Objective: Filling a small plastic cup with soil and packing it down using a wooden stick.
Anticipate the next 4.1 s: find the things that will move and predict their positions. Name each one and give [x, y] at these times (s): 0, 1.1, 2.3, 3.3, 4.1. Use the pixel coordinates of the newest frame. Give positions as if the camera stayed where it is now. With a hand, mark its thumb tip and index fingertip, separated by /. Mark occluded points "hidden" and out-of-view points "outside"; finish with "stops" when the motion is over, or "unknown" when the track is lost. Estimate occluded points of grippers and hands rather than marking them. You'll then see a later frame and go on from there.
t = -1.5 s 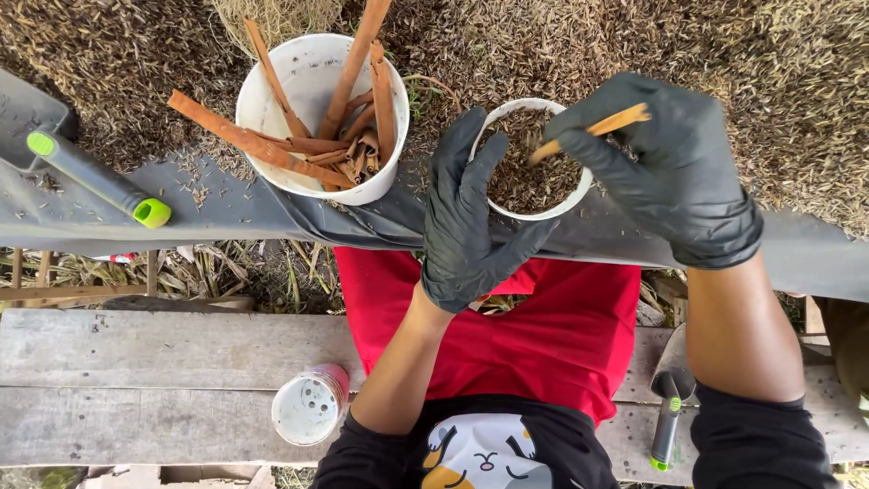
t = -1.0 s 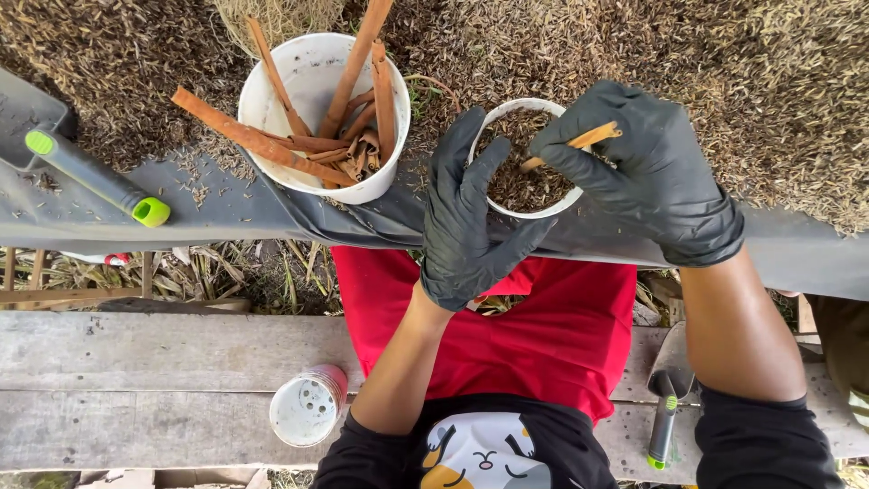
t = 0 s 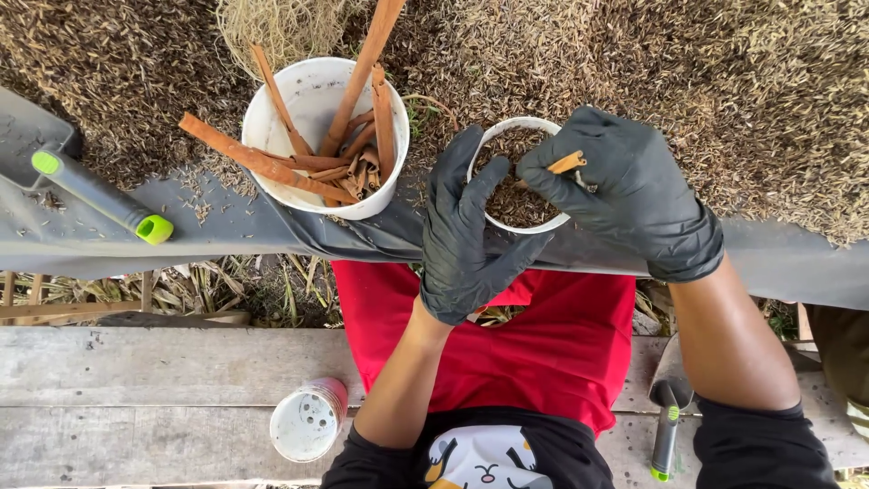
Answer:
short cinnamon-like wooden stick: [557, 167] [548, 161] [556, 164] [574, 168] [562, 179]
right hand: [524, 172]/[528, 167] [518, 161]/[529, 161] [531, 177]/[525, 178] [546, 171]/[541, 161] [532, 182]/[525, 167]

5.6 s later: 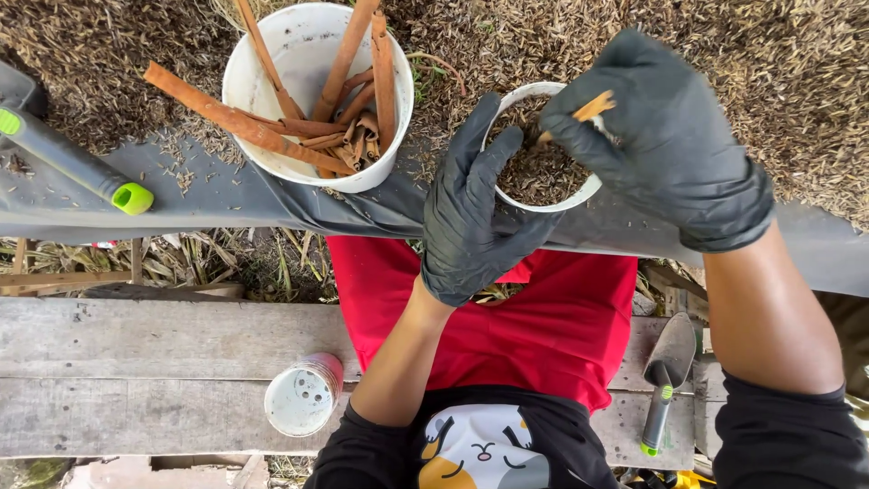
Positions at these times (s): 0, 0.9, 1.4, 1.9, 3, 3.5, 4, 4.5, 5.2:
short cinnamon-like wooden stick: [577, 117] [587, 135] [579, 137] [575, 137] [569, 128] [571, 126] [573, 121] [576, 119] [583, 119]
left hand: [549, 206]/[515, 132] [548, 201]/[518, 132] [548, 200]/[518, 133] [548, 200]/[518, 133] [551, 204]/[507, 129] [562, 235]/[538, 176] [566, 230]/[545, 172] [573, 220]/[544, 128] [575, 192]/[545, 87]
right hand: [544, 116]/[551, 116] [557, 134]/[557, 123] [547, 140]/[547, 131] [546, 140]/[549, 134] [542, 138]/[552, 119] [544, 128]/[567, 117] [544, 127]/[569, 116] [545, 122]/[579, 117] [552, 124]/[594, 124]

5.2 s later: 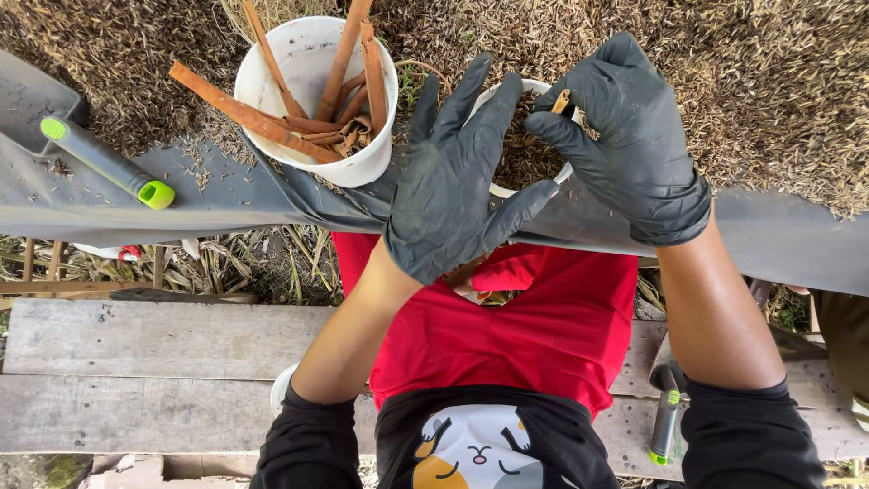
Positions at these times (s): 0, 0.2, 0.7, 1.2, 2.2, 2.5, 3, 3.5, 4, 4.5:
short cinnamon-like wooden stick: [554, 111] [557, 112] [549, 117] [543, 113] [539, 110] [538, 112] [545, 105] [545, 108] [531, 113] [535, 113]
left hand: [552, 180]/[515, 82] [561, 177]/[531, 71] [563, 184]/[537, 69] [557, 180]/[518, 72] [556, 229]/[548, 167] [572, 224]/[546, 142] [590, 227]/[540, 133] [512, 149]/[479, 70] [541, 179]/[491, 92] [532, 184]/[484, 110]
right hand: [526, 117]/[566, 116] [527, 114]/[550, 106] [531, 112]/[546, 104] [517, 115]/[535, 112] [514, 111]/[538, 109] [516, 110]/[538, 107] [523, 105]/[543, 109] [518, 107]/[552, 109] [511, 121]/[544, 122] [510, 118]/[548, 114]

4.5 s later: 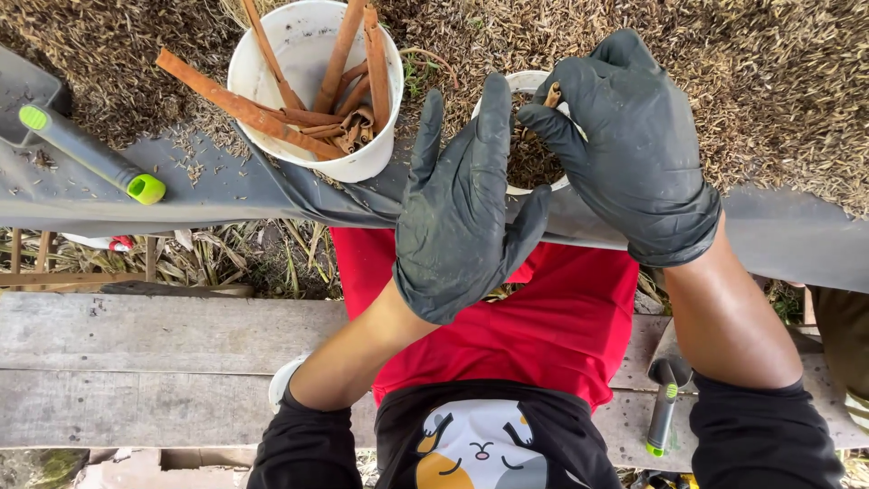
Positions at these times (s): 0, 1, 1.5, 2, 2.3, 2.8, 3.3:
left hand: [543, 182]/[496, 105] [537, 201]/[529, 145] [530, 183]/[510, 135] [521, 173]/[514, 104] [531, 216]/[525, 156] [519, 232]/[530, 177] [441, 116]/[489, 83]
right hand: [520, 111]/[559, 107] [531, 114]/[557, 96] [528, 115]/[553, 105] [560, 146]/[591, 85] [574, 196]/[563, 155] [537, 202]/[550, 164] [562, 184]/[552, 161]

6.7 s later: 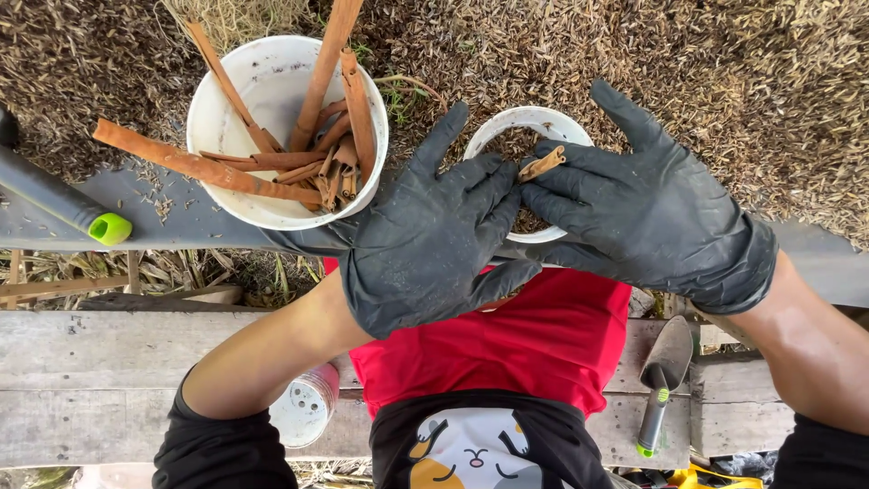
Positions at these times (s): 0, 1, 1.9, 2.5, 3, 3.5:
left hand: [466, 159]/[544, 174] [539, 282]/[508, 202] [540, 277]/[508, 201] [512, 225]/[509, 219] [514, 214]/[508, 225] [520, 217]/[507, 228]
right hand: [520, 253]/[527, 190] [538, 270]/[499, 189] [536, 254]/[516, 189] [549, 211]/[544, 212] [543, 212]/[543, 220] [549, 200]/[562, 227]

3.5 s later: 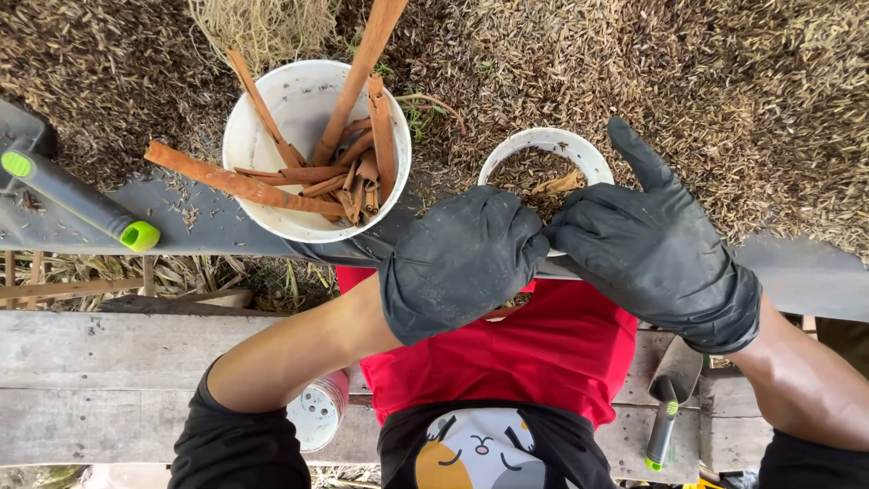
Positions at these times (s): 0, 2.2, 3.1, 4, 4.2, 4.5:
left hand: [534, 234]/[522, 244] [559, 306]/[544, 197] [546, 300]/[522, 206] [581, 330]/[556, 200] [579, 324]/[547, 207] [570, 311]/[544, 208]
right hand: [563, 219]/[576, 245] [546, 265]/[528, 232] [547, 250]/[549, 219] [546, 240]/[550, 226] [552, 228]/[564, 233] [532, 251]/[554, 237]

